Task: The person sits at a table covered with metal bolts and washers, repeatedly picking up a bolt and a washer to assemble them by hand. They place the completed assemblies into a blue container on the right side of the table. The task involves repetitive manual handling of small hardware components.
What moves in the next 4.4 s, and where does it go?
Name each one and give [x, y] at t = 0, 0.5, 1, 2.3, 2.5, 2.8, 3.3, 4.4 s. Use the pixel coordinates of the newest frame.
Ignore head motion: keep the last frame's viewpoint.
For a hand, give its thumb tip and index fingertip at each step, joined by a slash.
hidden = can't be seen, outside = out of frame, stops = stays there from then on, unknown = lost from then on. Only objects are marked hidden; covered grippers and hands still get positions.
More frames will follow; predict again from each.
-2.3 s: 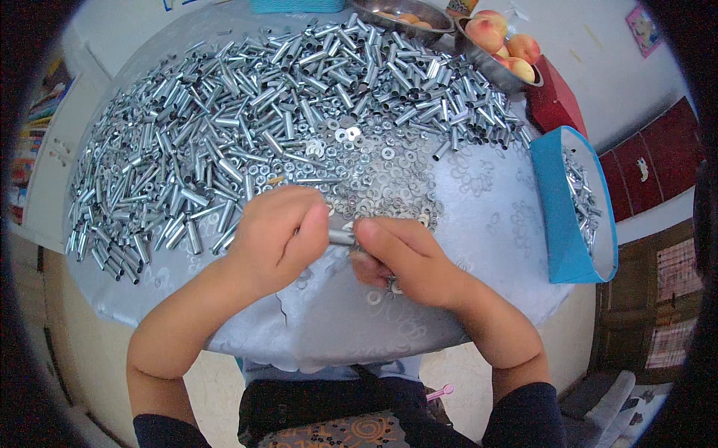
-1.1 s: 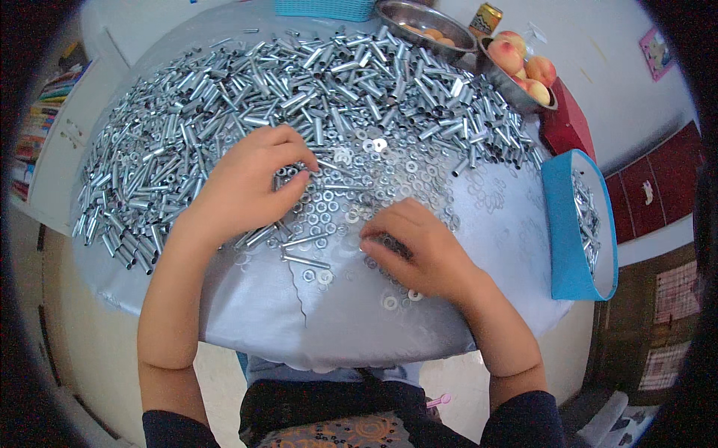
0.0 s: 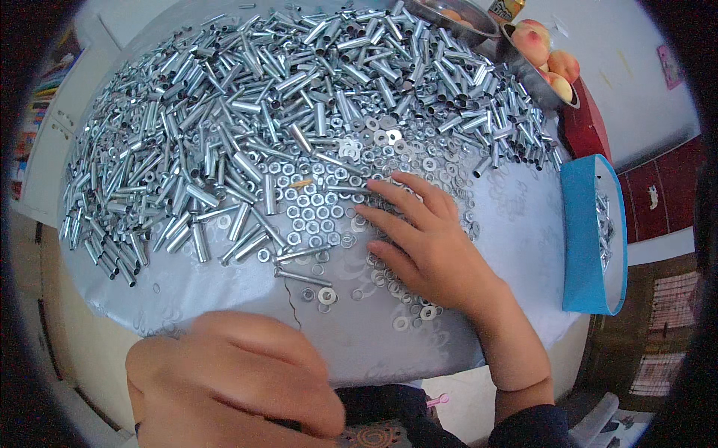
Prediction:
steel bolt: [348, 189] [357, 203] [372, 230] [360, 197] [351, 185] [350, 185] [367, 210] [379, 227]
steel sleeve tube: [269, 194] hidden hidden [364, 192] [354, 178] [352, 178] [369, 206] [379, 225]
left hand: outside [275, 192]/[253, 182] [283, 194]/[280, 164] [363, 208]/[373, 168] [354, 189]/[356, 153] [353, 187]/[354, 154] [366, 207]/[369, 175] [365, 213]/[367, 192]
right hand: [386, 246]/[371, 210] [382, 255]/[374, 219] [379, 240]/[372, 221] [431, 239]/[426, 206] [423, 245]/[415, 222] [416, 243]/[414, 224] [414, 242]/[424, 232] [405, 266]/[405, 249]

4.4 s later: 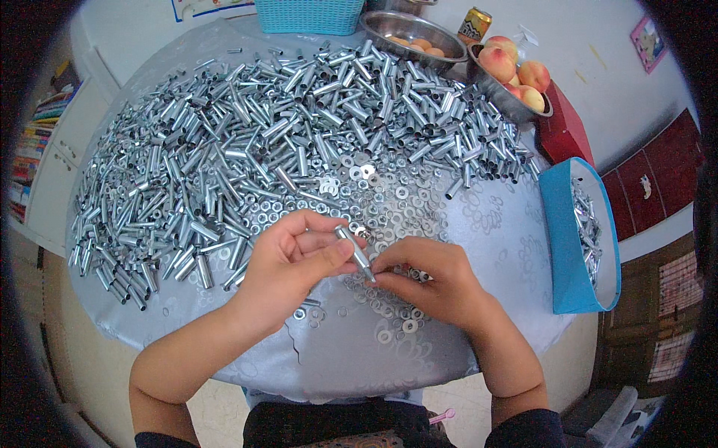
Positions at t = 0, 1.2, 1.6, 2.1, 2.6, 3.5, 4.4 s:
steel bolt: [356, 253] [362, 259] [332, 234] [341, 239] [358, 252] [364, 278] [343, 261]
steel sleeve tube: [355, 251] [361, 259] [332, 234] [341, 239] [358, 252] [362, 279] [334, 260]
flat washer: [371, 276] [377, 255] [349, 227] [358, 234] [371, 249] [379, 279] hidden
small lock washer: hidden hidden hidden hidden [380, 250] [384, 280] hidden
left hand: [341, 242]/[343, 223] [342, 231]/[334, 283] [319, 207]/[308, 263] [329, 214]/[319, 268] [346, 233]/[334, 282] [359, 255]/[336, 302] [372, 260]/[373, 266]
right hand: [380, 285]/[379, 270] [387, 265]/[386, 242] [381, 252]/[379, 235] [388, 249]/[393, 240] [393, 255]/[398, 245] [383, 292]/[397, 274] [374, 285]/[377, 260]

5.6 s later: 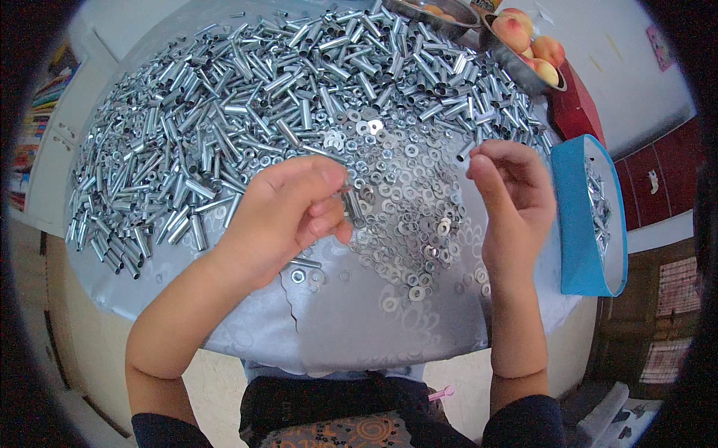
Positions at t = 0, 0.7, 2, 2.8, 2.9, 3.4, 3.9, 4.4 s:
left hand: [335, 172]/[348, 186] [346, 181]/[348, 205] [364, 200]/[365, 218] [368, 209]/[366, 224] stops
right hand: [468, 167]/[480, 151] [400, 189]/[401, 179] [374, 236]/[379, 196] [384, 238]/[387, 198] [386, 240]/[387, 204] [380, 241]/[389, 216] [379, 246]/[391, 209] [386, 244]/[392, 214]

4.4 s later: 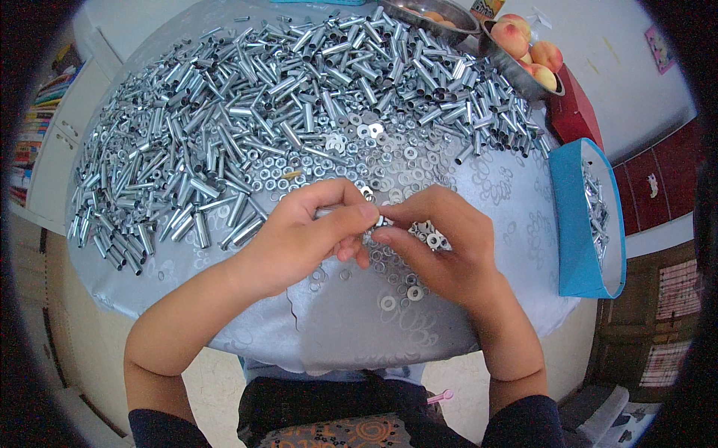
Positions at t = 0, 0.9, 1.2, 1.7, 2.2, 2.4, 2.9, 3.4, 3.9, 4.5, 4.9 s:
steel bolt: [346, 215] [347, 222] [346, 218] [345, 214] [349, 220] [348, 216] [355, 233] [363, 239] [370, 245] hidden hidden
steel sleeve tube: [330, 213] [331, 218] [330, 216] [329, 212] [334, 218] [332, 215] [338, 231] [353, 238] [367, 245] hidden hidden
hex nut: [380, 221] [385, 228] [383, 225] [385, 221] [387, 225] [386, 219] [387, 230] [388, 241] hidden hidden hidden
left hand: [369, 208]/[369, 226] [375, 215]/[368, 233] [374, 212]/[365, 230] [373, 209]/[364, 225] [375, 207]/[368, 232] [376, 209]/[364, 230] [380, 222]/[372, 251] [376, 236]/[354, 247] [370, 267]/[348, 232] [356, 252]/[350, 182] [238, 142]/[274, 121]
right hand: [384, 243]/[389, 213] [383, 243]/[394, 216] [383, 241]/[392, 213] [387, 237]/[393, 207] [385, 241]/[391, 216] [382, 236]/[393, 211] [384, 249]/[394, 234] [382, 254]/[386, 240] [379, 231]/[384, 271] [562, 154]/[551, 162] [473, 153]/[467, 173]

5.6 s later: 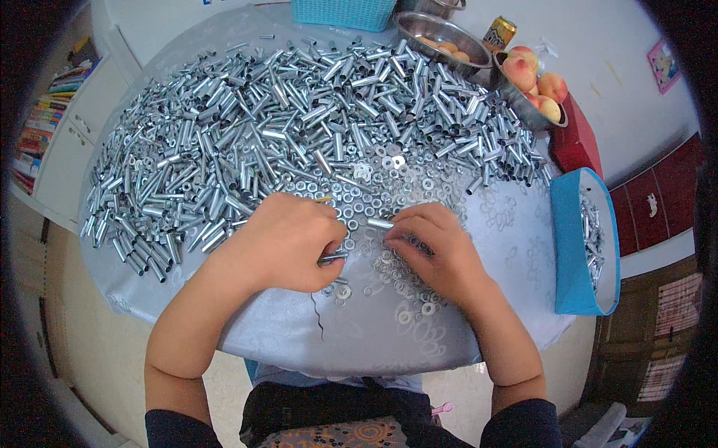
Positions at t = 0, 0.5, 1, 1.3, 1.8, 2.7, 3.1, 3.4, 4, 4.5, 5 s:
steel sleeve tube: [381, 224] [390, 230] [399, 236] [402, 246] [379, 266] [359, 226] hidden hidden hidden [357, 218] [360, 224]
steel bolt: [331, 258] [376, 219] [390, 235] [392, 244] [386, 268] [377, 229] [383, 223] [380, 224] [375, 224] [371, 225] [372, 230]
left hand: [335, 262]/[318, 251] [371, 215]/[372, 202] [380, 237]/[386, 228] [384, 239]/[378, 228] [405, 279]/[395, 230] [381, 215]/[379, 229] [376, 205]/[374, 222] [387, 215]/[383, 233] [385, 211]/[384, 222] [392, 218]/[385, 211] [390, 225]/[383, 221]
right hand: [398, 246]/[399, 234] [390, 259]/[389, 234] [405, 249]/[408, 229] [401, 258]/[400, 236] [383, 282]/[379, 256] [395, 232]/[386, 213] [408, 226]/[405, 214] [407, 226]/[406, 209] [403, 236]/[396, 217] [417, 232]/[408, 203] [402, 234]/[400, 216]

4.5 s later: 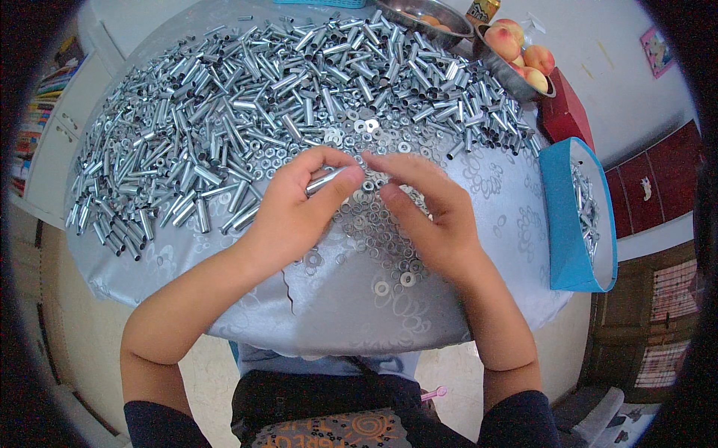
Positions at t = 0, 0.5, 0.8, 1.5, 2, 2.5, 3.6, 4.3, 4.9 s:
steel sleeve tube: [324, 180] [329, 187] [324, 184] [340, 202] [342, 208] [343, 219] [344, 212] stops
steel bolt: [331, 178] [335, 184] [329, 182] [348, 199] [349, 206] [349, 217] [349, 211] stops
flat washer: hidden hidden hidden [369, 191] [373, 196] [370, 210] [367, 208] stops
small lock washer: hidden hidden hidden [386, 185] [377, 195] [376, 208] hidden hidden hidden
left hand: [361, 178]/[355, 172] [360, 186]/[354, 184] [356, 183]/[351, 180] [364, 207]/[353, 188] [368, 215]/[355, 187] [370, 231]/[358, 198] [363, 225]/[353, 196] stops
right hand: [388, 192]/[377, 159] [378, 200]/[374, 181] [391, 207]/[390, 196] [392, 191]/[395, 181] [383, 200]/[381, 191] [383, 216]/[374, 202] [390, 193]/[385, 180] [378, 209]/[373, 187] [383, 206]/[378, 190]

